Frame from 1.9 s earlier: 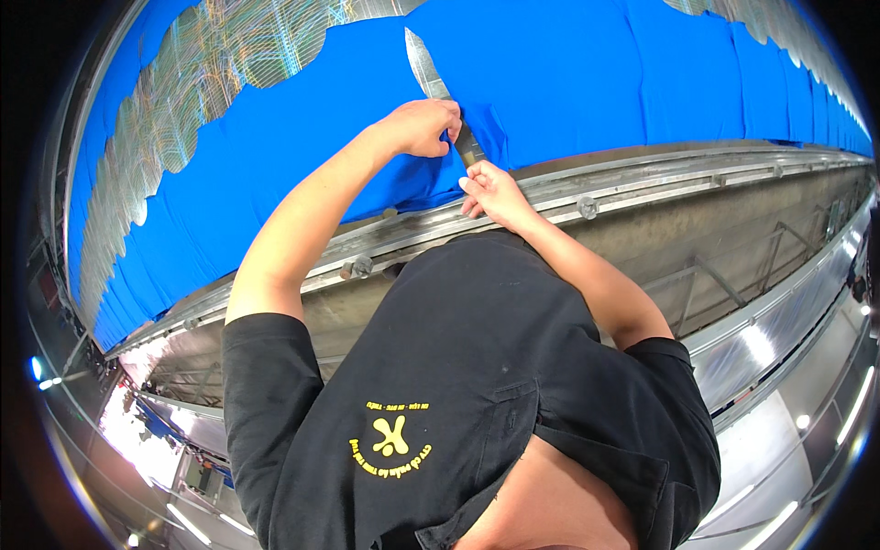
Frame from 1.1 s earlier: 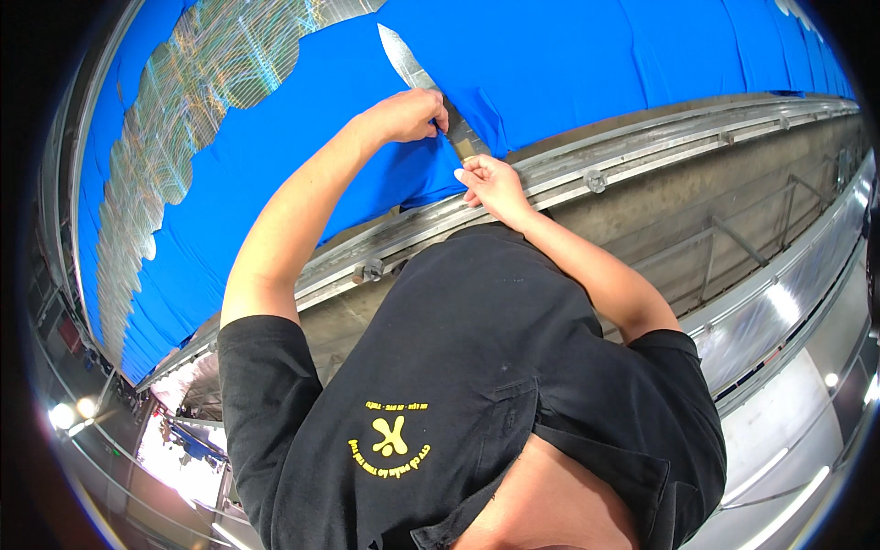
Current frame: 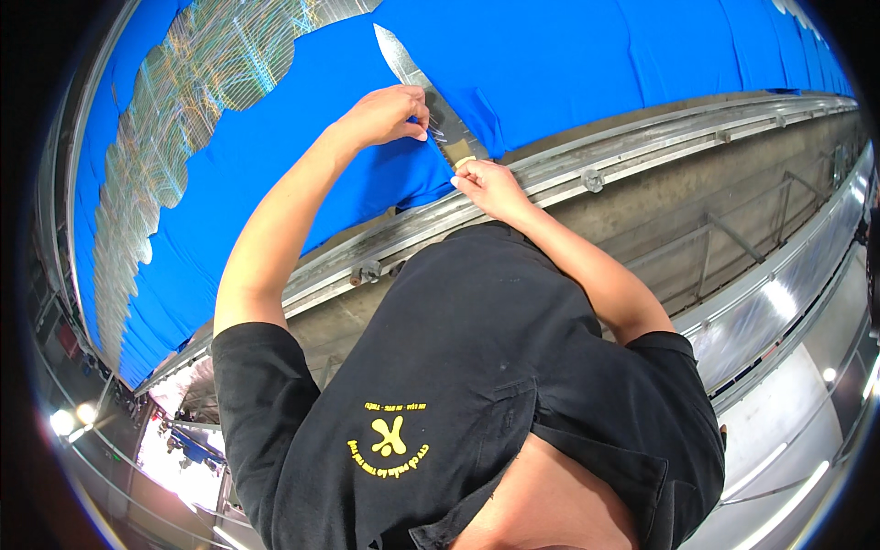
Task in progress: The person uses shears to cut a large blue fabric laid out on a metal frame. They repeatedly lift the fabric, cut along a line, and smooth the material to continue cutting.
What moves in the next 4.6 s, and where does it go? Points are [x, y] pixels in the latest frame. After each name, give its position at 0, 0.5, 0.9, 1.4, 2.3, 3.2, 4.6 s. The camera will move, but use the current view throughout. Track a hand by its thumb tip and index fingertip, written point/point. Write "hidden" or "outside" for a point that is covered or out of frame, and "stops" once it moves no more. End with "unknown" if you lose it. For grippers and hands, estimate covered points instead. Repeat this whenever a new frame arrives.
blue fabric shirt panel: [536, 58] [536, 58] [536, 58] [534, 60] [519, 57] [520, 59] [517, 66]
blue fabric shirt panel: [319, 121] [320, 122] [324, 133] [326, 144] stops
left hand: [423, 136]/[421, 126] [444, 120]/[442, 106] [453, 150]/[437, 111] [470, 165]/[450, 125] [462, 148]/[454, 147] [465, 157]/[450, 161] [404, 195]/[400, 192]
right hand: [455, 181]/[460, 180] [465, 169]/[473, 180] [464, 168]/[474, 175] [501, 133]/[509, 133] [437, 118]/[457, 113] [447, 104]/[445, 105] [499, 90]/[509, 53]

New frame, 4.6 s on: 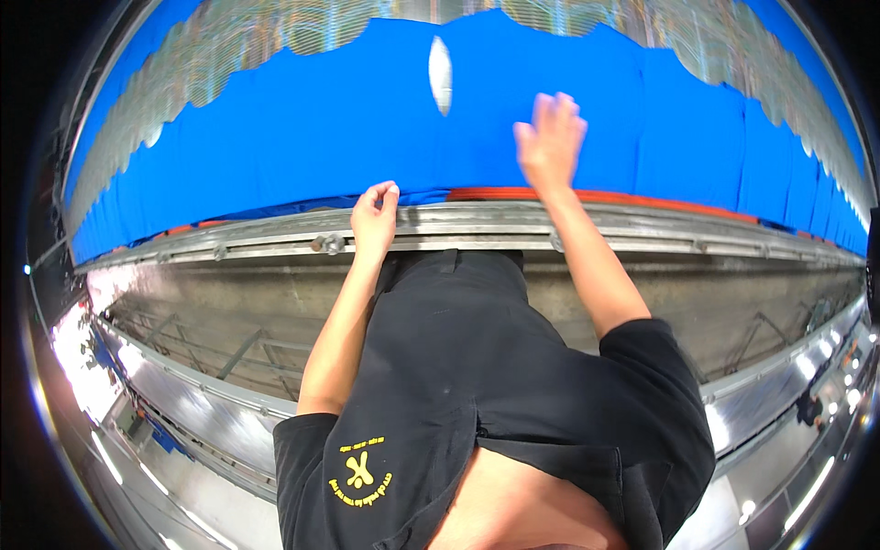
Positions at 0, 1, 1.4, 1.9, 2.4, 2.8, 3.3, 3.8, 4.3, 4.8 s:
blue fabric shirt panel: [344, 117] [344, 117] [332, 123] [346, 120] [318, 141] stops
blue fabric shirt panel: [206, 154] [206, 154] [206, 154] [206, 154] [241, 140] stops
left hand: [393, 188]/[391, 185] [214, 247]/[223, 240] [206, 224]/[215, 220] [224, 186]/[232, 182] [279, 150]/[285, 144] [287, 149]/[287, 144] [273, 150]/[276, 145] [270, 149]/[285, 150] [270, 156]/[277, 154] [268, 156]/[276, 156]
right hand: [513, 134]/[536, 106] [257, 208]/[257, 176] [263, 203]/[271, 194] [333, 164]/[340, 166] [293, 197]/[298, 204] [294, 197]/[296, 202] [279, 202]/[287, 202] [278, 204]/[288, 202] [278, 205]/[288, 199] [288, 205]/[298, 200]

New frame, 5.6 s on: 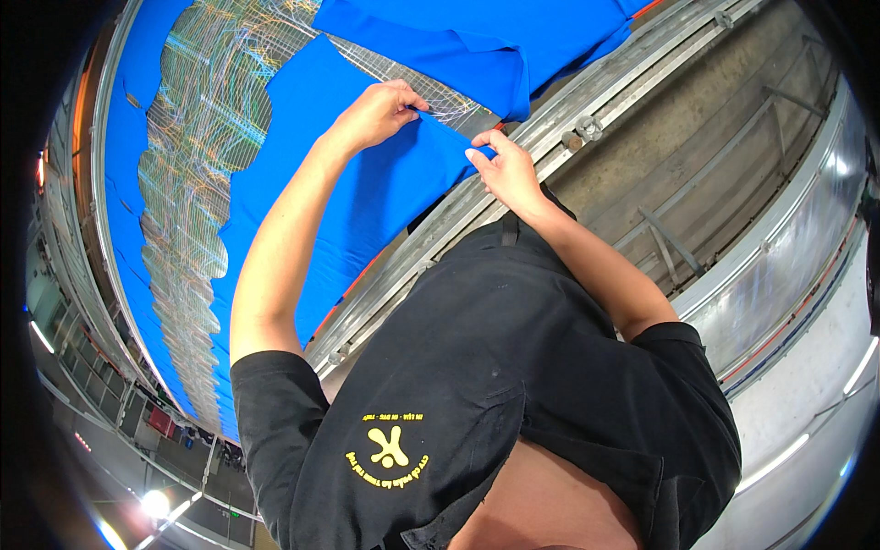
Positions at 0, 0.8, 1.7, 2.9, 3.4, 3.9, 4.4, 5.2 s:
blue fabric shirt panel: [509, 27] [509, 27] [492, 4] [446, 25] [448, 25] [451, 20] [449, 24] [464, 45]
blue fabric shirt panel: [341, 148] [341, 149] [338, 169] stops
left hand: [416, 117]/[425, 107] [431, 99]/[423, 87] [468, 129]/[438, 104] [439, 153]/[442, 155] [456, 148]/[446, 153] [467, 142]/[468, 140] [455, 146]/[459, 143] [440, 183]/[433, 178]
right hand: [468, 156]/[475, 146] [475, 140]/[486, 147] [506, 84]/[517, 82] [407, 112]/[426, 113] [405, 100]/[425, 106] [409, 94]/[427, 99] [416, 63]/[414, 44] [384, 99]/[369, 54]

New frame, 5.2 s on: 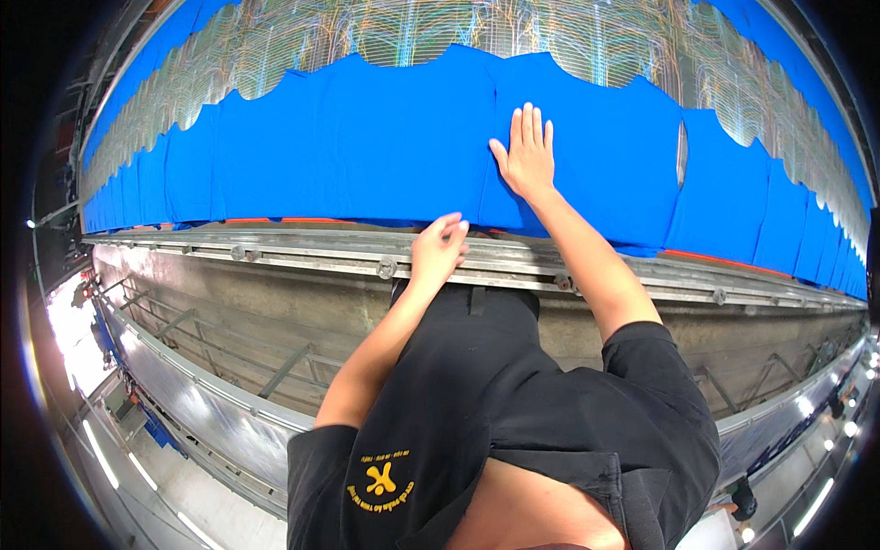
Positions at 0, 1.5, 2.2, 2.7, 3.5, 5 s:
blue fabric shirt panel: [408, 143] [367, 147] stops
left hand: [464, 226]/[458, 218] [259, 192]/[269, 190] [337, 161]/[340, 156] [337, 160]/[336, 155] [317, 162]/[326, 167] [324, 167]/[329, 163]
right hand: [492, 142]/[520, 109] [333, 201]/[342, 203] [339, 215]/[344, 220] [334, 217]/[334, 224] [333, 220]/[337, 220] [322, 210]/[330, 210]

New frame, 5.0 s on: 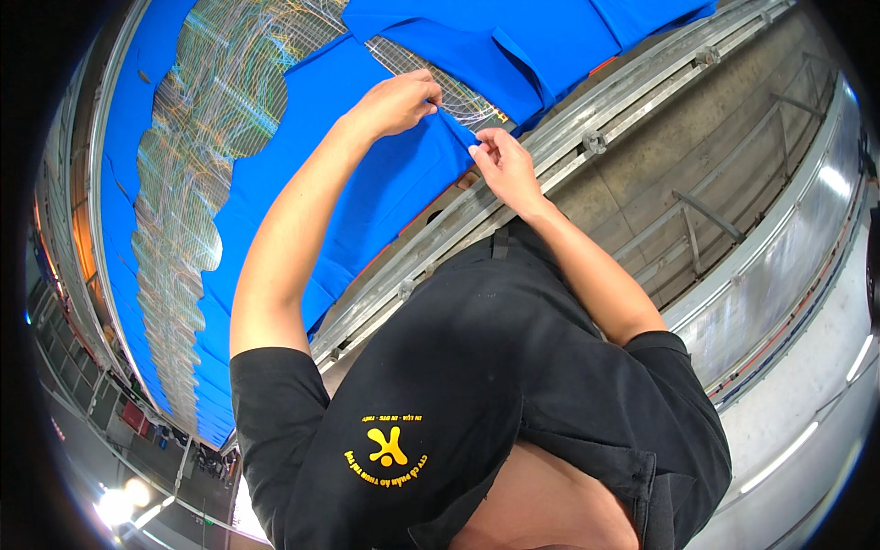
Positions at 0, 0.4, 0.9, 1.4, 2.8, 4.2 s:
blue fabric shirt panel: [506, 36] [506, 36] [506, 36] [506, 36] [498, 5] [475, 45]
blue fabric shirt panel: [341, 148] [340, 149] [342, 148] [342, 151] [337, 177] [337, 177]
left hand: [433, 110]/[433, 103] [431, 112]/[430, 105] [439, 106]/[437, 100] [444, 97]/[438, 81] [388, 21]/[347, 14] [448, 147]/[441, 149]
right hand: [473, 150]/[479, 145] [468, 157]/[473, 152] [477, 143]/[480, 143] [483, 140]/[491, 143] [548, 75]/[550, 78] [415, 111]/[432, 107]

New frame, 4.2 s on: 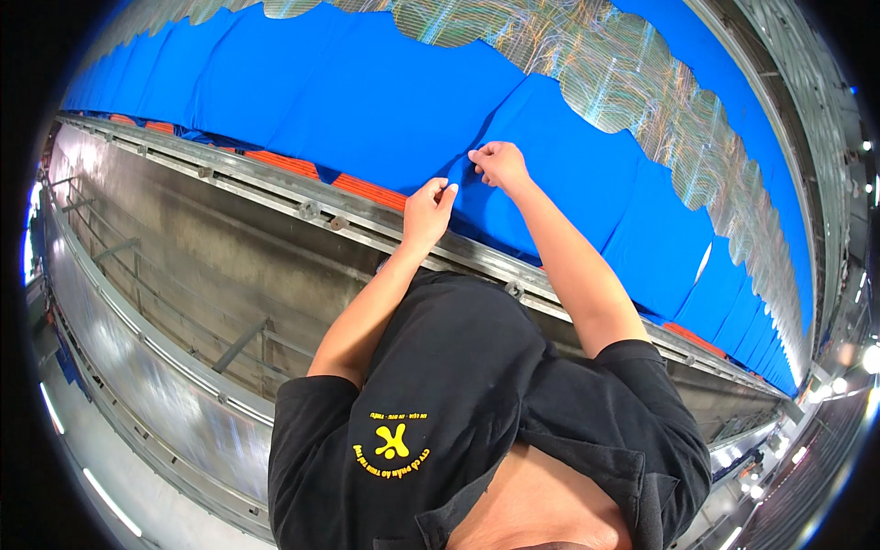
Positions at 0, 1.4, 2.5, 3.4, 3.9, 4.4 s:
left hand: [455, 189]/[446, 184] [454, 199]/[449, 201] [501, 113]/[492, 107] [444, 204]/[431, 207] [439, 196]/[428, 188] [325, 186]/[326, 183]
right hand: [470, 153]/[475, 164] [518, 150]/[526, 146] [510, 127]/[531, 103] [479, 159]/[494, 126] [450, 215]/[461, 178] [442, 191]/[462, 160]

